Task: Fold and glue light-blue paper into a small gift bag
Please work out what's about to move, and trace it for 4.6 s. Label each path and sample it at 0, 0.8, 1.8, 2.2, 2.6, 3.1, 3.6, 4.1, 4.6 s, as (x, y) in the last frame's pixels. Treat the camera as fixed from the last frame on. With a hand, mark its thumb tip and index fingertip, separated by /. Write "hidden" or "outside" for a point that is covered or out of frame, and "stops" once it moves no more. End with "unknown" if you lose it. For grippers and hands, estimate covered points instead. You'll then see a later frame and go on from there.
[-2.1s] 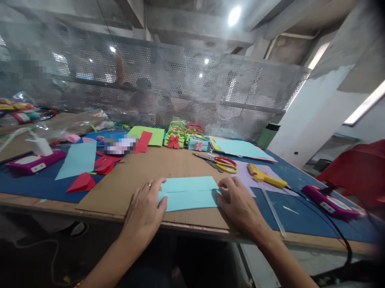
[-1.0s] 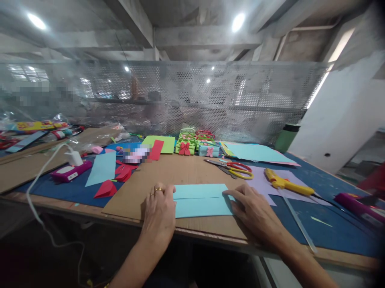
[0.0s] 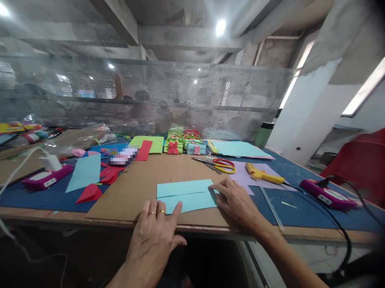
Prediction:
left hand: (183, 238)/(180, 201) (185, 238)/(190, 200) (184, 239)/(190, 202) (188, 240)/(189, 200) (208, 233)/(201, 204) (173, 232)/(167, 213) (217, 239)/(200, 207) (171, 231)/(166, 207) (170, 229)/(165, 207)
right hand: (219, 194)/(209, 189) (220, 194)/(209, 188) (212, 223)/(210, 192) (207, 229)/(200, 203) (204, 234)/(201, 203) (207, 229)/(201, 204) (209, 229)/(201, 205) (192, 242)/(194, 214) (183, 232)/(178, 197)

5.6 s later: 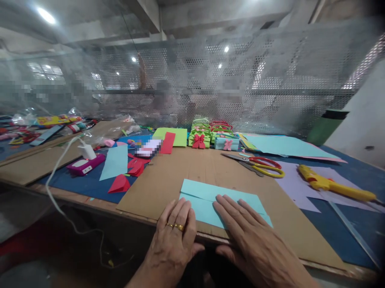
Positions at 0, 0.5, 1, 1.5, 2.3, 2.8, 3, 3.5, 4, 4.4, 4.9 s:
left hand: (199, 235)/(196, 212) (205, 239)/(196, 211) (207, 237)/(195, 212) (207, 241)/(195, 212) (207, 242)/(194, 212) (203, 239)/(192, 211) (199, 237)/(190, 213) (190, 234)/(184, 216) (212, 249)/(204, 203) (209, 251)/(207, 205) (207, 248)/(207, 205)
right hand: (220, 244)/(214, 207) (221, 239)/(215, 205) (222, 237)/(216, 204) (223, 238)/(216, 204) (222, 237)/(216, 205) (222, 238)/(216, 206) (221, 237)/(215, 205) (221, 238)/(215, 205) (216, 253)/(216, 207) (223, 256)/(223, 208) outside/(237, 225)

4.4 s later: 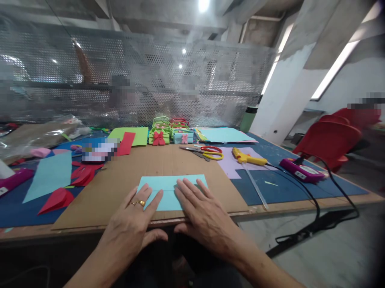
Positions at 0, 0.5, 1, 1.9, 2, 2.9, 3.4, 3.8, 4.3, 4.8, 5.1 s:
left hand: (166, 231)/(162, 193) (166, 230)/(162, 192) (160, 229)/(167, 195) (162, 228)/(169, 196) (162, 228)/(169, 196) (165, 227)/(169, 196) (163, 227)/(169, 196) (162, 230)/(170, 196) (163, 232)/(169, 195) (184, 200)/(169, 177) (174, 203)/(158, 176)
right hand: (176, 230)/(176, 191) (181, 250)/(183, 201) (163, 265)/(166, 213) (199, 170)/(197, 171) (195, 174)/(194, 171) (195, 177)/(195, 174) (187, 180)/(183, 175) (178, 203)/(179, 186) (178, 204)/(181, 179) (175, 210)/(175, 183) (175, 211)/(175, 183)

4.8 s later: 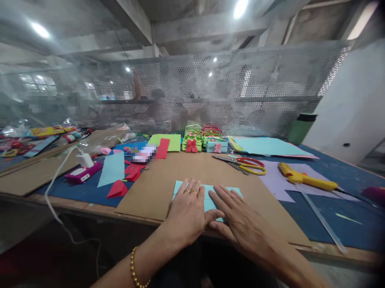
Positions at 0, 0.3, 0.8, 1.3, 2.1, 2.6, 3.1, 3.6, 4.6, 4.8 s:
creased light-blue paper sheet: (207, 200) (210, 201) (207, 202) (212, 204) (208, 203) (204, 202) (207, 202) (208, 203) (218, 207) (217, 208)
left hand: (224, 214)/(205, 187) (212, 215)/(192, 184) (204, 218)/(189, 189) (211, 220)/(196, 190) (198, 224)/(195, 197) (212, 244)/(207, 199) (206, 249)/(203, 197) (191, 241)/(190, 196) (188, 230)/(201, 211) (190, 232)/(201, 210)
right hand: (212, 223)/(210, 195) (212, 224)/(211, 194) (209, 229)/(211, 197) (239, 207)/(236, 195) (228, 227)/(229, 194) (222, 225)/(226, 191) (216, 245)/(217, 198) (227, 242)/(229, 198) (233, 233)/(227, 210) (227, 227)/(219, 216)

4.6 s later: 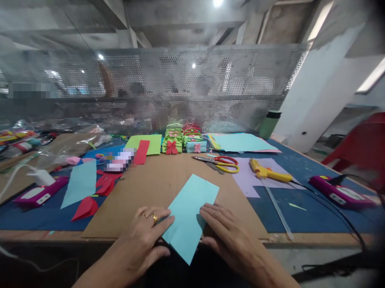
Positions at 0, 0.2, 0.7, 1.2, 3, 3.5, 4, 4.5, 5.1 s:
creased light-blue paper sheet: (191, 214) (190, 214) (183, 212) (178, 208) (198, 189) (197, 192) stops
left hand: (164, 239)/(176, 219) (166, 241)/(176, 219) (153, 206)/(154, 209) (142, 220)/(154, 213) unknown
right hand: (203, 239)/(199, 216) (198, 234)/(192, 223) (196, 228)/(184, 219) (209, 218)/(196, 221) (224, 194)/(225, 182) (224, 197)/(225, 184) (225, 198)/(227, 184) (226, 197)/(226, 184) (224, 195)/(226, 184)

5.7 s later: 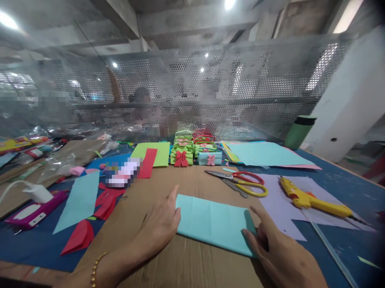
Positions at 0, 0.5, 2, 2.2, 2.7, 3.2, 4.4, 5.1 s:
left hand: (178, 208)/(177, 187) (176, 210)/(177, 190) (182, 208)/(190, 206) (190, 213)/(193, 214) (207, 222)/(225, 218) (212, 223)/(226, 220) (187, 227)/(194, 213) (189, 249)/(211, 249)
right hand: (249, 231)/(251, 212) (248, 229)/(250, 209) (251, 234)/(247, 212) (251, 234)/(246, 212) (259, 235)/(249, 223) (243, 279)/(238, 272) (240, 249)/(221, 218) (243, 250)/(223, 217)

